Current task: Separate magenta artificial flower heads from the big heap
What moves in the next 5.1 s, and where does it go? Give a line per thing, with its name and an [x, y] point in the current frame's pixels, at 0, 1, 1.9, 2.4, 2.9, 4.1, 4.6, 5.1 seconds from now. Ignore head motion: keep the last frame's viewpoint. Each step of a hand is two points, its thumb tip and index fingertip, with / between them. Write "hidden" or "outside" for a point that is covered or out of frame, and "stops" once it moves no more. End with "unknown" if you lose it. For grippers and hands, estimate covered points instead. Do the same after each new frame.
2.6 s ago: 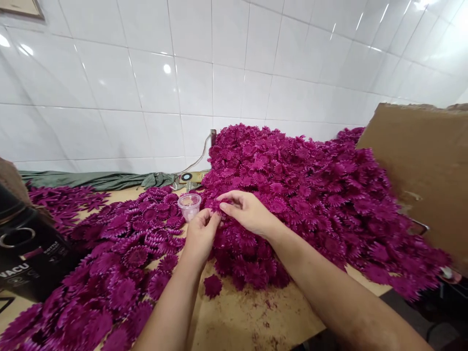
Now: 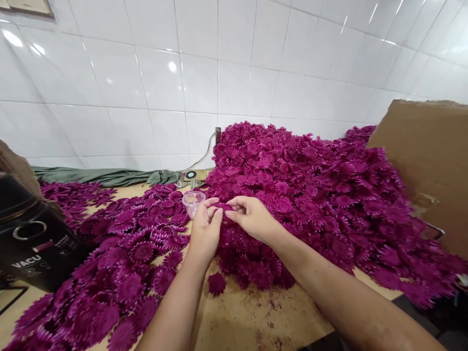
stack of magenta flower heads: [224, 209] [227, 210] [227, 217] [226, 225] [228, 218] [234, 215] [232, 231] [242, 224]
left hand: [227, 207]/[220, 203] [228, 207]/[224, 215] [234, 212]/[231, 217] [227, 202]/[228, 223] [239, 212]/[233, 219] [241, 212]/[236, 218] [241, 213]/[238, 229] [241, 209]/[246, 219]
right hand: [225, 213]/[222, 210] [230, 212]/[226, 207] [229, 223]/[232, 215] [224, 224]/[228, 220] [272, 181]/[282, 183] [247, 217]/[238, 223] [245, 228]/[236, 234] [260, 228]/[252, 236]

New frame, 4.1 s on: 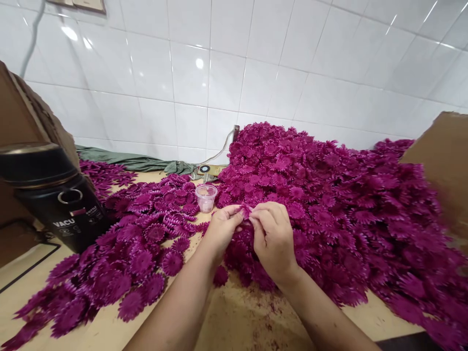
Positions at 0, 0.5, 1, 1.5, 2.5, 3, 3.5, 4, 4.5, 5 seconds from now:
stack of magenta flower heads: [245, 212] [242, 227] [253, 222] [244, 209] [267, 224] [252, 211] [256, 213] [261, 212] hidden hidden
left hand: [253, 210]/[247, 215] [253, 211]/[248, 227] [253, 207]/[256, 218] [242, 200]/[241, 208] [280, 225]/[272, 224] [260, 205]/[255, 209] [267, 213]/[258, 210] [278, 208]/[263, 202] [265, 213]/[252, 199] [258, 205]/[249, 204]
right hand: [258, 215]/[248, 220] [256, 226]/[246, 230] [270, 228]/[262, 235] [284, 217]/[286, 221] [273, 211]/[277, 215] [275, 193]/[278, 191] [258, 216]/[257, 214] [275, 206]/[277, 210] [289, 195]/[293, 191] [278, 200]/[281, 204]

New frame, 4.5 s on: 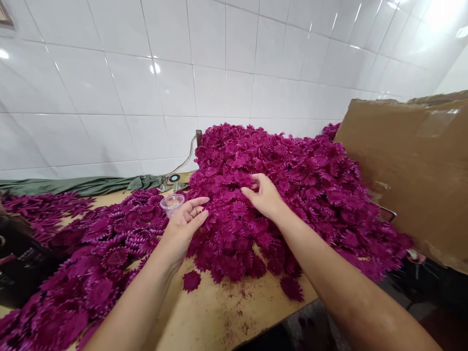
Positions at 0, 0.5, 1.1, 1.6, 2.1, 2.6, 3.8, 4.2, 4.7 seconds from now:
left hand: [214, 212]/[208, 201] [208, 206]/[205, 206] [220, 215]/[211, 223] [197, 204]/[188, 216] [225, 208]/[229, 208] [243, 215]/[239, 216] [223, 194]/[221, 190] [160, 239]/[167, 239] [164, 235]/[161, 227]
right hand: [245, 189]/[248, 185] [236, 196]/[238, 199] [221, 214]/[227, 210] [244, 188]/[249, 193] [232, 208]/[243, 205] [235, 220]/[242, 209] [272, 192]/[273, 194] [217, 260]/[215, 258] [207, 270]/[202, 270]

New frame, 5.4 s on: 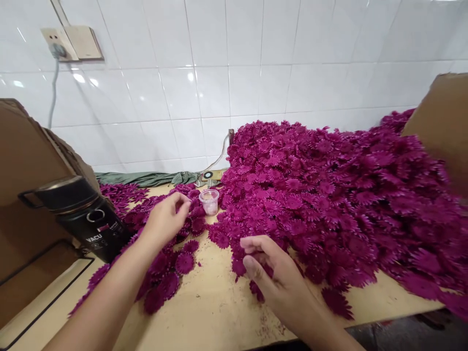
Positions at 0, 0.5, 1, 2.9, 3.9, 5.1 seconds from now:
left hand: [193, 206]/[192, 209] [256, 233]/[259, 220] [261, 228]/[280, 206] [304, 195]/[287, 178] [340, 203]/[308, 180] [218, 211]/[212, 210]
right hand: [246, 252]/[239, 245] [268, 234]/[255, 230] [256, 217]/[261, 194] [321, 190]/[278, 176] [344, 197]/[305, 177] [322, 208]/[320, 211]

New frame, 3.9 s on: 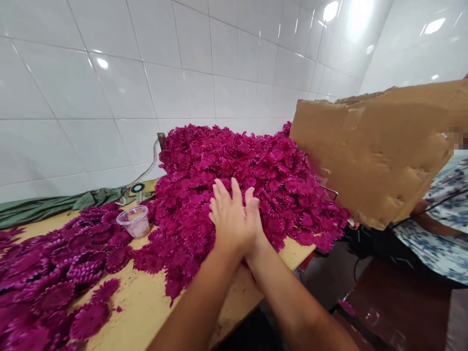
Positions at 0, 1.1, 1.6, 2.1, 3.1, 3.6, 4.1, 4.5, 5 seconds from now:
magenta flower head: hidden [247, 218] [250, 219] hidden hidden hidden hidden hidden [203, 239]
left hand: [250, 199]/[230, 182] [147, 233]/[138, 235] unknown
right hand: [252, 193]/[226, 180] [244, 204]/[240, 208] [255, 200]/[237, 205] [237, 189]/[213, 184] [218, 215]/[214, 185] [188, 230]/[199, 187] [186, 247]/[182, 196] [188, 252]/[182, 191] [205, 210]/[203, 208]

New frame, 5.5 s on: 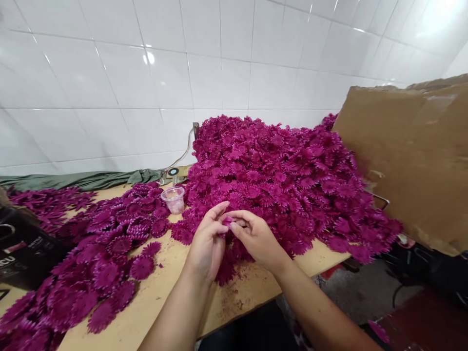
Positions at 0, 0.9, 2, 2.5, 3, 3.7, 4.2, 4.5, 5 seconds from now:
magenta flower head: [228, 222] [223, 220] [208, 232] [203, 221] [206, 228] [210, 235] [208, 233] [210, 221] [201, 202]
left hand: [227, 228]/[226, 204] [226, 213]/[220, 230] [213, 225]/[215, 228] [206, 210]/[209, 231] [211, 224]/[204, 236] [219, 229]/[214, 239] [215, 221]/[205, 236] [222, 210]/[218, 203] [210, 194]/[206, 199]
right hand: [229, 226]/[225, 217] [218, 229]/[216, 217] [232, 194]/[234, 196] [203, 225]/[202, 220] [238, 185]/[238, 184] [223, 197]/[223, 206] [232, 185]/[242, 201] [225, 184]/[240, 201] [233, 183]/[238, 193]

